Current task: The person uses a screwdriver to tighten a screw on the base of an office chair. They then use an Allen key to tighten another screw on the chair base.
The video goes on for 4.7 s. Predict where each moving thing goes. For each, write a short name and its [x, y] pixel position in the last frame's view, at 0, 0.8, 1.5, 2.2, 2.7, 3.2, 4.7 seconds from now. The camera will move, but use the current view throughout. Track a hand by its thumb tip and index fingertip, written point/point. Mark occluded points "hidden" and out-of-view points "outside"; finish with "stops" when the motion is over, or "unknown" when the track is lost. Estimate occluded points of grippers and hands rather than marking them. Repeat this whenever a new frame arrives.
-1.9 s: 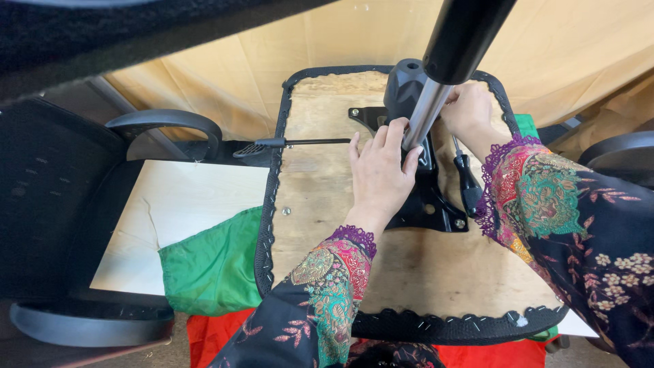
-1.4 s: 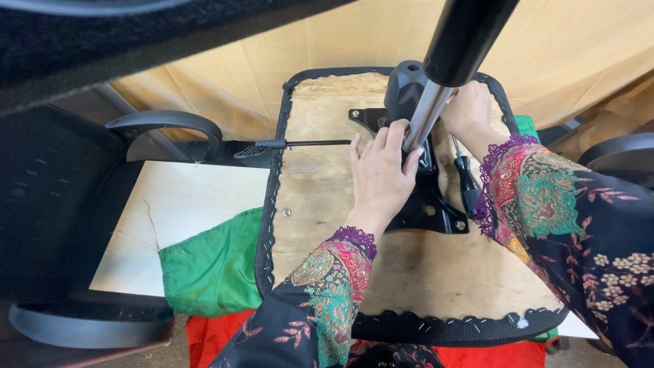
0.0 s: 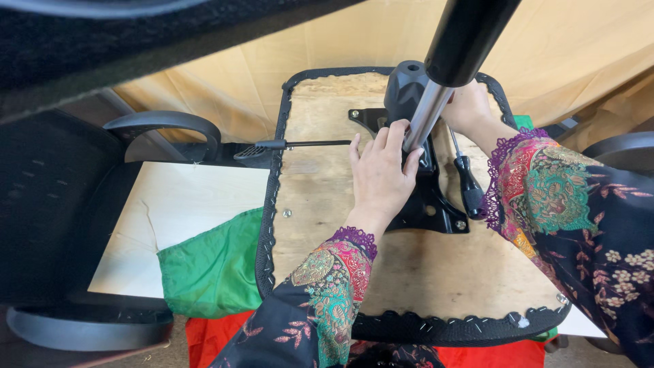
black-handled screwdriver: [465, 174] [465, 174] [465, 174] [465, 174] [461, 173] [482, 158] [318, 88]
small metal screw: hidden [471, 104] [484, 167] [478, 166] [475, 165] hidden hidden
left hand: [419, 151]/[407, 123] [418, 150]/[407, 123] [418, 154]/[406, 125] [417, 154]/[405, 126] [415, 154]/[404, 126] [413, 154]/[403, 126] [332, 91]/[312, 75]
right hand: [438, 102]/[441, 89] [480, 104]/[478, 97] [492, 172]/[496, 157] [484, 172]/[493, 172] [450, 199]/[472, 182] [483, 175]/[498, 165] [423, 107]/[458, 63]

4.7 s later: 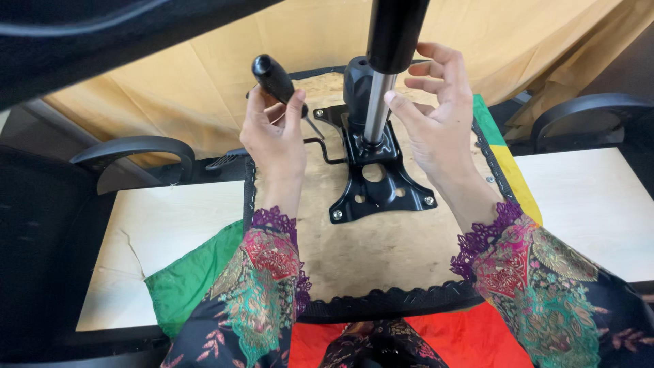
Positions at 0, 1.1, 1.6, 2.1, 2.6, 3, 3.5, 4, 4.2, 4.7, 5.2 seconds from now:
black-handled screwdriver: [283, 90] [283, 67] [285, 64] [286, 64] [289, 63] [291, 63] [290, 62] [291, 63] [291, 62] [301, 62] [285, 57]
left hand: [301, 92]/[279, 79] [298, 66]/[269, 53] [300, 66]/[269, 44] [303, 68]/[271, 42] [305, 68]/[271, 42] [307, 68]/[274, 41] [306, 69]/[273, 41] [308, 69]/[275, 42] [309, 69]/[277, 41] [318, 69]/[291, 51] [298, 69]/[266, 32]
right hand: [389, 97]/[417, 51] [381, 84]/[405, 42] [383, 92]/[408, 48] [380, 91]/[405, 49] [376, 92]/[402, 48] [376, 92]/[399, 47] [374, 94]/[397, 50] [373, 95]/[396, 51] [373, 96]/[397, 52] [379, 97]/[402, 52] [379, 96]/[402, 51]

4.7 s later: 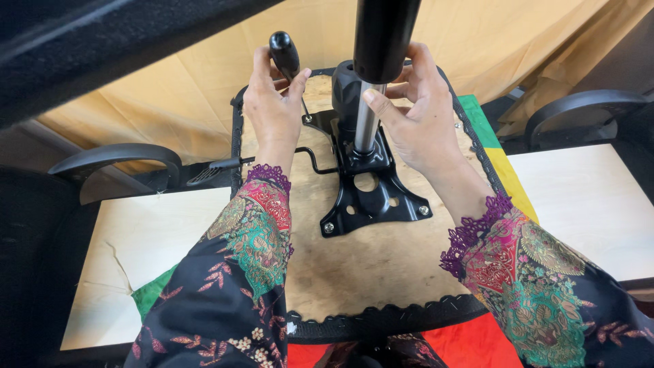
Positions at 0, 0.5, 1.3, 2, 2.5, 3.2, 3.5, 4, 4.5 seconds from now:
black-handled screwdriver: [289, 65] [274, 61] [279, 62] [281, 69] [288, 70] [289, 71] [290, 74] [296, 74] [295, 75]
left hand: [307, 72]/[278, 54] [287, 73]/[252, 37] [289, 69]/[249, 21] [304, 55]/[261, 37] [300, 56]/[274, 47] [287, 61]/[282, 37] [294, 61]/[286, 49] [288, 60]/[289, 38] [307, 60]/[291, 54]

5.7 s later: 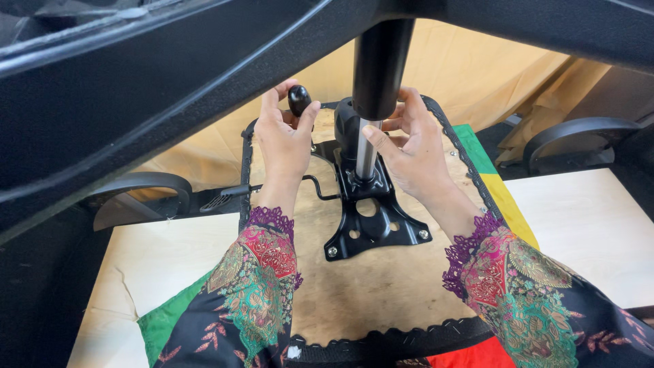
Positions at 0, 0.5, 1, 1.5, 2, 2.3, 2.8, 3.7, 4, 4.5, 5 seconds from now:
left hand: [316, 106]/[295, 83] [301, 100]/[293, 78] [315, 103]/[293, 86] [318, 103]/[293, 92] [319, 101]/[297, 92] [319, 102]/[296, 86] [322, 102]/[296, 96] [322, 102]/[296, 102] [302, 102]/[298, 78] [320, 101]/[294, 93] [319, 100]/[297, 98]

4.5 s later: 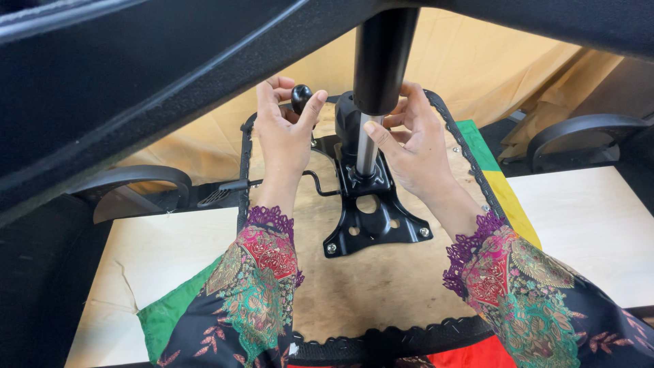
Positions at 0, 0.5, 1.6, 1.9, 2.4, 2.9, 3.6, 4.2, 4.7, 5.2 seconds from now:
black-handled screwdriver: [302, 106] [303, 107] [305, 104] [310, 107] [306, 105] [317, 111] [312, 111] [304, 110] [304, 108] [305, 105]
left hand: [320, 95]/[294, 87] [320, 94]/[297, 92] [310, 93]/[305, 76] [327, 98]/[305, 91] [312, 101]/[309, 78] [335, 102]/[312, 93] [332, 103]/[306, 97] [324, 98]/[296, 96] [317, 101]/[301, 93] [317, 100]/[308, 82]

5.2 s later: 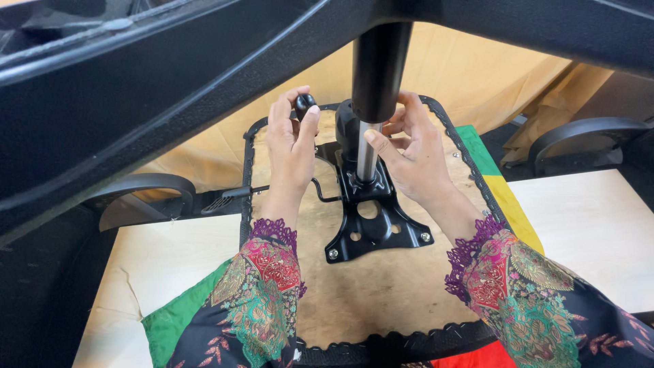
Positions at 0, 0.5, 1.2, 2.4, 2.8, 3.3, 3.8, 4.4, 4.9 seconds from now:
left hand: [317, 108]/[308, 90] [326, 109]/[301, 97] [326, 105]/[296, 104] [317, 102]/[297, 98] [310, 99]/[301, 85] [323, 98]/[295, 100] [305, 102]/[294, 93] [307, 103]/[301, 81] [327, 103]/[307, 98]

